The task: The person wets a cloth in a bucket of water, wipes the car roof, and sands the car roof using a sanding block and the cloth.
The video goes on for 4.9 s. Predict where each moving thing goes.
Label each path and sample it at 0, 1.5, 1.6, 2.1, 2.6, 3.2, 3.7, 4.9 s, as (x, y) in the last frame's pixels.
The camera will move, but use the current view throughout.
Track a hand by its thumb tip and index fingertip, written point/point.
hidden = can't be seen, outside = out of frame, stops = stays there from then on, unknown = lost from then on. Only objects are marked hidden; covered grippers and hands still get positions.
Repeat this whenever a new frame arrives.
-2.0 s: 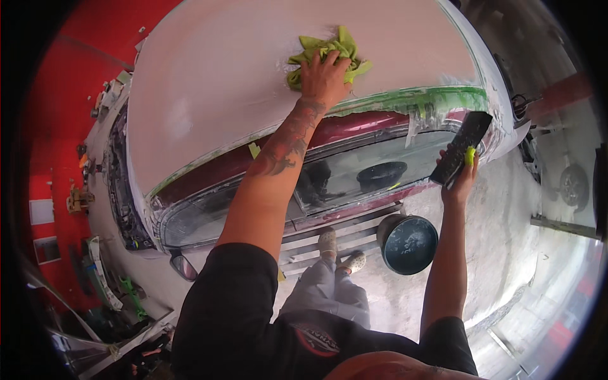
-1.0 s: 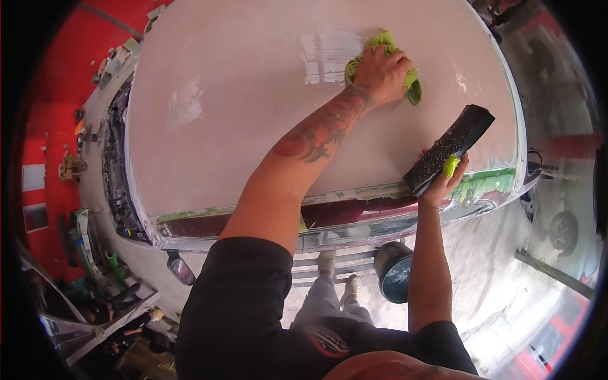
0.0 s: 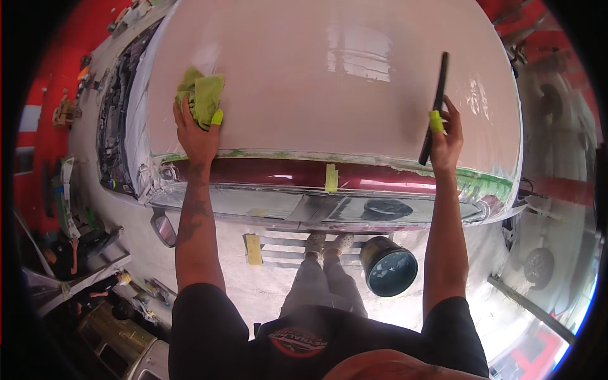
green cloth: (201, 95) (201, 91) (200, 91) (202, 93) (201, 91) (198, 97) (193, 112) hidden
black sanding block with sandpaper: (435, 107) (317, 80) (317, 79) (319, 78) (275, 45) (274, 110) (266, 128) (265, 127)
left hand: (216, 110)/(186, 94) (216, 108)/(186, 94) (216, 107)/(186, 95) (216, 107)/(186, 95) (216, 107)/(187, 94) (197, 114)/(176, 98) (184, 122)/(165, 107) (184, 120)/(167, 105)
right hand: (431, 116)/(443, 99) (347, 112)/(331, 81) (346, 114)/(332, 83) (343, 109)/(334, 84) (306, 62)/(285, 49) (313, 123)/(283, 117) (306, 145)/(273, 137) (291, 138)/(260, 132)

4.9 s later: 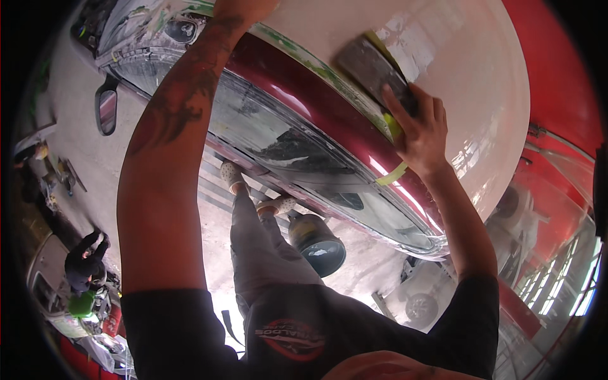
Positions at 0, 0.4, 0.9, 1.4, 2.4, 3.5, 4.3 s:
black sanding block with sandpaper: (381, 78) (377, 99) (381, 83) (385, 89) (383, 79) (370, 31) outside
right hand: (391, 110)/(380, 81) (390, 124)/(376, 97) (395, 111)/(386, 76) (402, 118)/(391, 86) (390, 117)/(383, 83) (396, 59)/(380, 23) outside

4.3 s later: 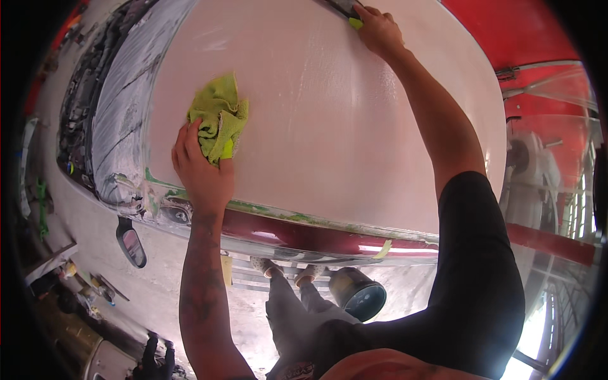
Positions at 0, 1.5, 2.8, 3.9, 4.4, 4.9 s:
black sanding block with sandpaper: (348, 8) (390, 7) (407, 84) (391, 69) (458, 81) (455, 80)
right hand: (365, 33)/(355, 12) (402, 28)/(398, 12) (420, 107)/(417, 80) (412, 87)/(404, 63) (449, 81)/(457, 72) (442, 73)/(449, 64)

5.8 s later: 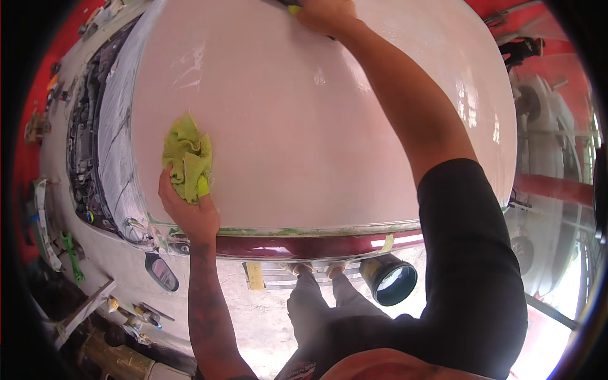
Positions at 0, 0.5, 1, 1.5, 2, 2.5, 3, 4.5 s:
black sanding block with sandpaper: (291, 4) (305, 12) (318, 20) (383, 5) (428, 32) (439, 40) (414, 28) (292, 6)
right hand: (314, 9)/(321, 6) (319, 0)/outside outside (370, 9)/outside (409, 25)/(417, 18) (425, 38)/(431, 25) (405, 31)/(408, 16) (321, 15)/(323, 12)

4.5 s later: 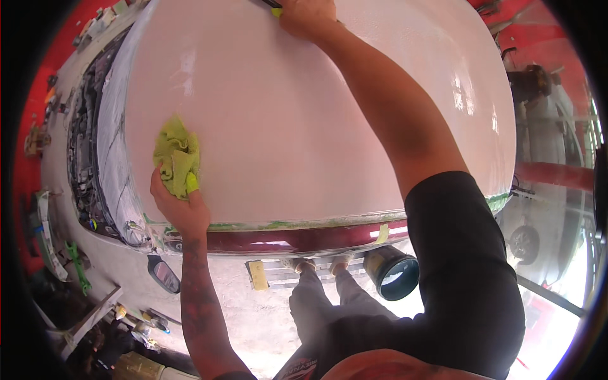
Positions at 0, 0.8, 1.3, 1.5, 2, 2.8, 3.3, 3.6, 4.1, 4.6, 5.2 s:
black sanding block with sandpaper: (273, 4) (411, 54) (400, 46) (395, 43) (393, 10) (300, 64) (273, 22) (259, 60) (264, 95) (281, 109) (252, 35)
right hand: (302, 10)/(304, 6) (390, 20)/(398, 10) unknown

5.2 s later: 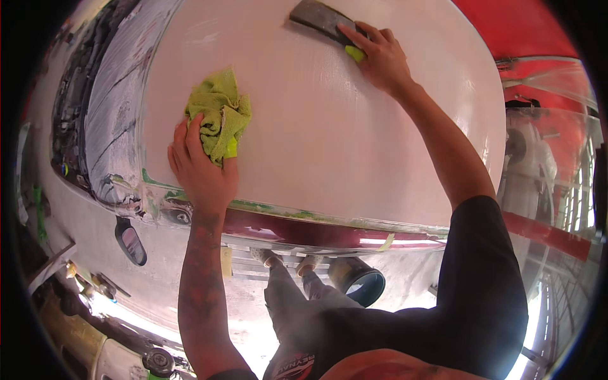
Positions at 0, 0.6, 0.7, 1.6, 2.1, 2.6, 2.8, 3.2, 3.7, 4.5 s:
green cloth: (219, 114) (218, 112) (218, 112) (213, 113) (212, 114) (211, 112) (210, 112) (203, 111) (205, 113) (210, 117)
black sanding block with sandpaper: (330, 25) (368, 22) (368, 25) (419, 93) (428, 121) (437, 91) (438, 91) (440, 92) (426, 126) (400, 81)
left hand: (228, 147)/(200, 116) (224, 147)/(198, 114) (223, 146)/(198, 113) (216, 148)/(193, 118) (215, 146)/(191, 118) (211, 147)/(191, 117) (210, 148)/(190, 118) (200, 144)/(179, 117) (209, 143)/(186, 119) (216, 149)/(191, 121)
right hand: (360, 52)/(341, 28) (382, 51)/(370, 26) (386, 59)/(374, 33) (431, 123)/(430, 102) (433, 147)/(436, 123) (446, 114)/(448, 93) (446, 117)/(447, 96) (437, 117)/(446, 97) (428, 151)/(433, 127) (415, 104)/(403, 77)

